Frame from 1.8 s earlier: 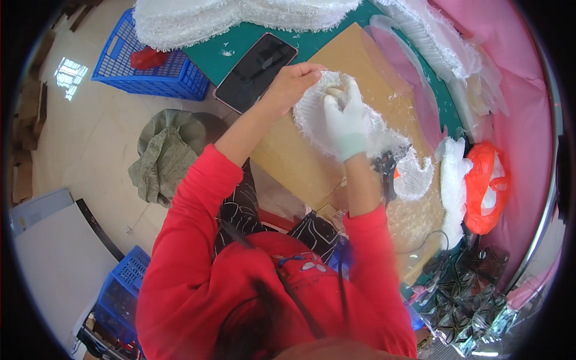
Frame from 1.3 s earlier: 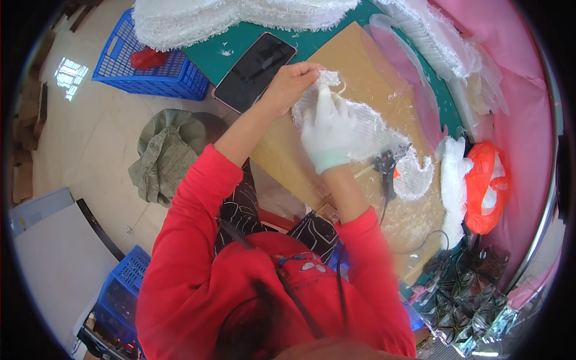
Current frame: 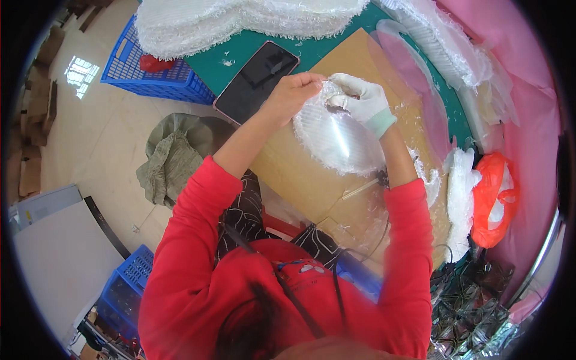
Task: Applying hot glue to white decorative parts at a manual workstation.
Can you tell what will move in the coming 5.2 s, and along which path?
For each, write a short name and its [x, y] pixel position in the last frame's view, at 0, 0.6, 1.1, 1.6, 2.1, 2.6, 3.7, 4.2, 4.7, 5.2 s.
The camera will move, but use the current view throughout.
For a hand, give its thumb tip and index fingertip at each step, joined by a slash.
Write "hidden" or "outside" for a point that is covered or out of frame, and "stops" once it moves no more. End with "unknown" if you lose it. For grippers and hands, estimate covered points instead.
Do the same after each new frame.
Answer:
white fringed mustache-shaped decoration: [371, 148] [371, 148] [368, 148] [371, 147] [363, 148] [357, 147] [374, 145] [375, 139] [380, 140] [403, 171]
black hot glue gun: [383, 177] [383, 177] [383, 177] hidden hidden hidden [392, 178] [409, 213] [418, 233] [421, 251]
left hand: [321, 86]/[326, 82] [320, 85]/[326, 83] [326, 103]/[326, 84] [324, 98]/[326, 82] [327, 83]/[331, 80] [316, 64]/[324, 79] [315, 79]/[320, 73] [313, 74]/[317, 68] [311, 68]/[316, 58] [342, 106]/[352, 89]
right hand: [336, 100]/[335, 79] [332, 96]/[332, 82] [330, 94]/[331, 86] [354, 73]/[346, 78] [347, 74]/[340, 76] [332, 74]/[332, 78] [381, 185]/[400, 173] [393, 216]/[414, 206] [409, 237]/[422, 233] [433, 236]/[443, 227]

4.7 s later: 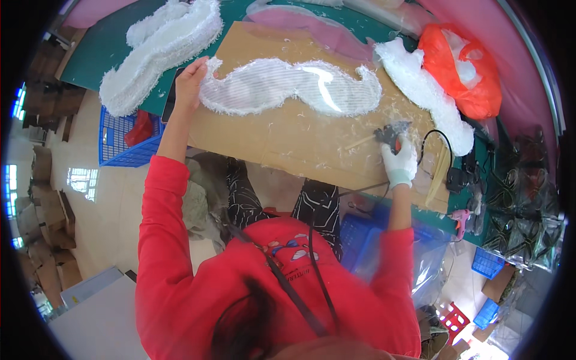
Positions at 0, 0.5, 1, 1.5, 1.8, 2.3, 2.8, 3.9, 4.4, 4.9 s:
white fringed mustache-shaped decoration: [293, 80] [291, 78] [303, 84] [295, 76] [268, 78] [255, 124] [253, 130] [262, 123] [261, 112] [268, 104]
left hand: [205, 66]/[209, 59] [196, 67]/[199, 56] [192, 79]/[195, 59] [112, 67]/[110, 40] [133, 139]/[149, 93] [239, 129]/[239, 112] [239, 132]/[238, 116] [249, 127]/[247, 111] [250, 117]/[249, 103] [258, 128]/[263, 122]
right hand: [386, 146]/[401, 138] [396, 122]/[401, 109] [341, 76]/[344, 49] [350, 82]/[347, 68] [325, 103]/[318, 88] [293, 133]/[287, 118] [290, 146]/[286, 127] [298, 117]/[292, 119] [294, 106]/[294, 106] [285, 89]/[288, 88]

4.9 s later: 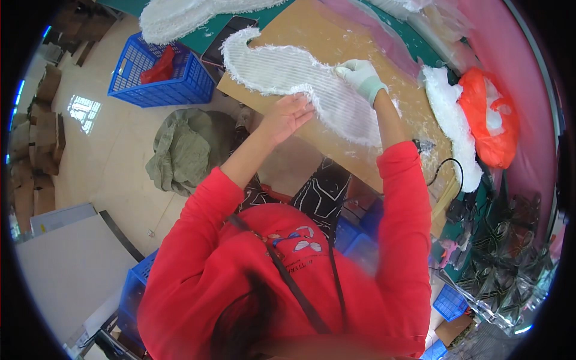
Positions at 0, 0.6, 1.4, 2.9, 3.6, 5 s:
white fringed mustache-shaped decoration: [315, 79] [315, 84] [317, 94] [317, 100] stops
black hot glue gun: [419, 147] [419, 147] [419, 147] [392, 130] [362, 101] [386, 121]
left hand: [301, 98]/[306, 94] [318, 50]/[319, 51] [329, 80]/[334, 80] [340, 87]/[347, 80] [342, 86]/[348, 81] [329, 113]/[340, 101]
right hand: [336, 72]/[337, 72] [338, 80]/[340, 80] [404, 129]/[416, 122] [395, 144]/[395, 125] [365, 114]/[360, 111] [384, 125]/[382, 122]

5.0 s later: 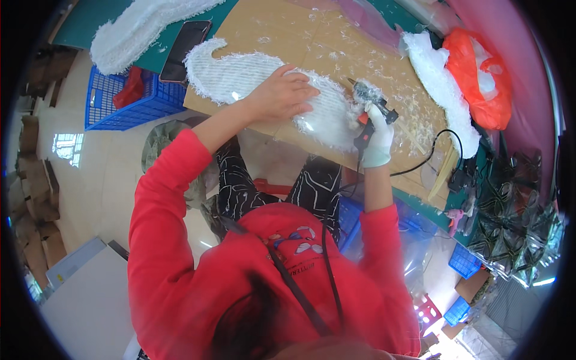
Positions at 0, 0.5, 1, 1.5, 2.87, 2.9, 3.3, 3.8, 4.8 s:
black hot glue gun: [372, 104] [370, 106] [371, 107] [372, 108] [368, 121] [368, 121] [371, 127] [362, 135] [351, 133]
left hand: [308, 107]/[317, 90] [316, 108]/[318, 78] [332, 103]/[329, 74] [329, 109]/[333, 75] [325, 91]/[321, 85] [324, 89]/[319, 84] [305, 73]/[303, 70] [349, 134]/[366, 104] [333, 122]/[340, 114]
right hand: [371, 107]/[367, 103] [369, 110]/[366, 105] [370, 111]/[366, 106] [371, 112]/[367, 107] [362, 126]/[358, 123] [362, 127]/[358, 123] [363, 134]/[360, 129] [346, 144]/[349, 130] [339, 140]/[336, 131]

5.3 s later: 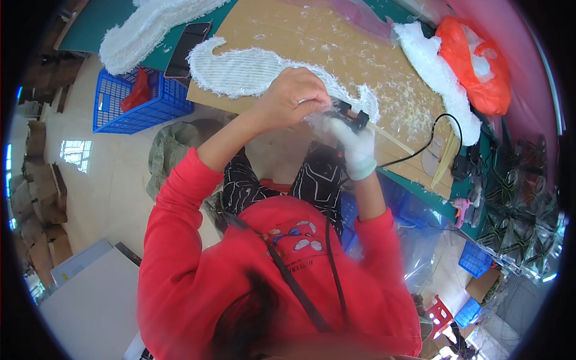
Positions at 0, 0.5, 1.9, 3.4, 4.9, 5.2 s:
black hot glue gun: [344, 113] [341, 113] [337, 117] [345, 112] [379, 120] [341, 94]
left hand: [323, 107]/[323, 104] [302, 121]/[308, 118] [292, 97]/[295, 73] [241, 110]/[236, 93] [197, 65]/[187, 57] [208, 52]/[197, 43]
right hand: [333, 121]/[330, 114] [328, 122]/[326, 118] [328, 127]/[325, 123] [345, 115]/[342, 111] [387, 120]/[381, 114] [350, 93]/[346, 89]

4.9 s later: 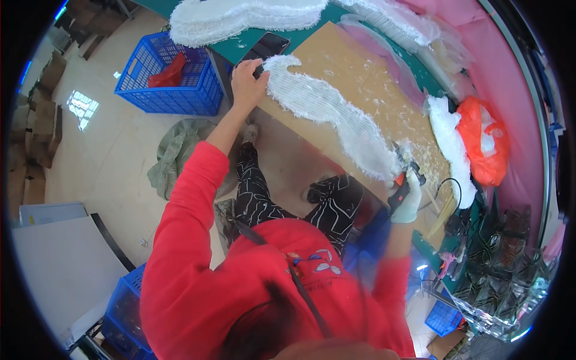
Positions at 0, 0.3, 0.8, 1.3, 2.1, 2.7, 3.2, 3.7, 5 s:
white fringed mustache-shaped decoration: [338, 110] [344, 113] [340, 117] [339, 116] [344, 122] [331, 119] [335, 117] [337, 117] [347, 123]
black hot glue gun: [407, 171] [388, 142] [375, 128] [381, 118] [421, 155] [437, 167] [422, 172] stops
left hand: [266, 72]/[259, 61] [279, 65]/[271, 52] [280, 66]/[276, 59] [276, 61]/[273, 53] [278, 74]/[273, 63] [259, 69]/[259, 60] [265, 67]/[266, 58] [274, 73]/[272, 60] [278, 81]/[275, 68]
right hand: [411, 172]/[407, 167] [392, 145]/[389, 140] [378, 133]/[374, 129] [386, 123]/[381, 120] [427, 156]/[421, 147] [434, 169]/[432, 162] [417, 176]/[428, 165] [348, 113]/[349, 101] [297, 94]/[302, 91]

